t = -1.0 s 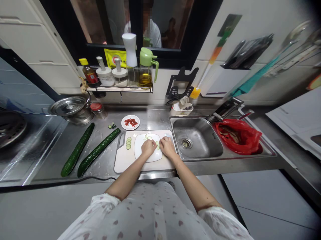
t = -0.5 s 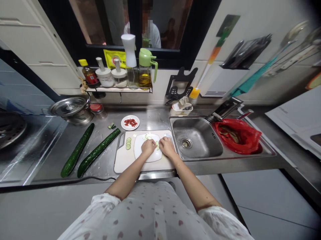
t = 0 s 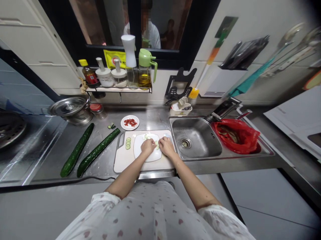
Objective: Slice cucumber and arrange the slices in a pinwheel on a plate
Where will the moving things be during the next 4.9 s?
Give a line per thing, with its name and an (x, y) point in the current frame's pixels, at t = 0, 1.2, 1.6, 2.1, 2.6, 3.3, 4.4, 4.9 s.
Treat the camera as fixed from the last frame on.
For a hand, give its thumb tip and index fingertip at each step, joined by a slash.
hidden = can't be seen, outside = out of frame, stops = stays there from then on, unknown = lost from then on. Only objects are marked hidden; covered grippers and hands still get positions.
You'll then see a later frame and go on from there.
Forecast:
thin cucumber slice: (128, 147) (128, 147) (128, 147) (128, 147) (128, 147) (128, 147) (145, 148) (145, 148)
left hand: (156, 145)/(154, 144) (156, 145)/(154, 144) (156, 145)/(154, 146) (151, 147)/(151, 146) (146, 150)/(147, 150) (129, 148)/(126, 147) (142, 144)/(142, 146) (145, 146)/(143, 142)
right hand: (160, 143)/(159, 144) (160, 143)/(160, 143) (159, 143)/(159, 143) (163, 143)/(161, 142) (160, 144)/(159, 144) (161, 146)/(159, 146) (148, 146)/(147, 147) (147, 148)/(146, 149)

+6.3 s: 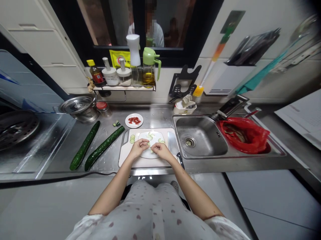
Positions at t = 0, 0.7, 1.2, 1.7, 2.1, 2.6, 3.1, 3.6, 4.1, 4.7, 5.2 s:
thin cucumber slice: (149, 146) (150, 151) (151, 152) stops
left hand: (150, 146)/(149, 142) (148, 151)/(148, 148) (148, 150)/(150, 148) (148, 151)/(149, 149) (148, 151)/(149, 150) (149, 151)/(149, 149) (149, 151)/(149, 150) (149, 151)/(149, 150) (146, 149)/(147, 147) (133, 142)/(130, 141) (135, 139)/(133, 139)

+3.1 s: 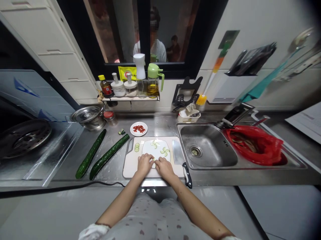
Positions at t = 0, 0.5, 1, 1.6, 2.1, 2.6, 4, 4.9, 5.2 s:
thin cucumber slice: (136, 149) (136, 149) (136, 149) (136, 149) (138, 148) (151, 149) (152, 150) (154, 160) (154, 161)
left hand: (153, 160)/(154, 159) (153, 160)/(154, 159) (150, 158)/(152, 156) (137, 150)/(134, 149) (139, 148)/(137, 148) (151, 150)/(149, 149) (153, 151)/(150, 147) (151, 161)/(150, 161) (151, 162)/(151, 162)
right hand: (157, 164)/(155, 163) (157, 164)/(155, 163) (157, 164)/(154, 163) (158, 160)/(157, 161) (158, 157)/(156, 158) (152, 149)/(151, 150) (154, 151)/(155, 152) (156, 159)/(156, 158) (156, 160)/(156, 159)

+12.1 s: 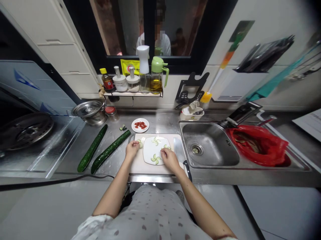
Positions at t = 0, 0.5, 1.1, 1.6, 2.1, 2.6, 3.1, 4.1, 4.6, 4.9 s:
thin cucumber slice: (144, 145) (152, 147) (153, 146) (152, 144) (149, 145) (147, 148) stops
right hand: (163, 152)/(160, 153) (154, 148)/(152, 148) (155, 147)/(153, 147) (153, 146)/(153, 147) (152, 147)/(150, 148) (150, 149)/(148, 150) stops

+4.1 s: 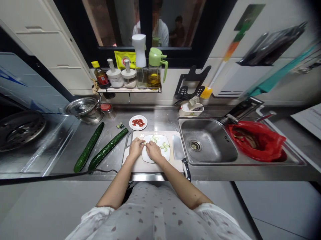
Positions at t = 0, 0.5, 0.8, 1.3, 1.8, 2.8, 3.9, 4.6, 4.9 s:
thin cucumber slice: (137, 140) (137, 140) (137, 140) (137, 140) (137, 140) (137, 140) hidden (150, 144) (151, 145)
left hand: (143, 144)/(145, 141) (144, 144)/(146, 141) (144, 144)/(146, 141) (144, 144)/(146, 141) (144, 144)/(146, 141) (137, 142)/(138, 139) unknown
right hand: (147, 147)/(146, 146) (147, 148)/(146, 146) (147, 148)/(146, 146) (147, 148)/(146, 146) (147, 147)/(146, 145) (152, 147)/(151, 145) (166, 150)/(163, 148) (152, 142)/(151, 144) (154, 142)/(153, 143)

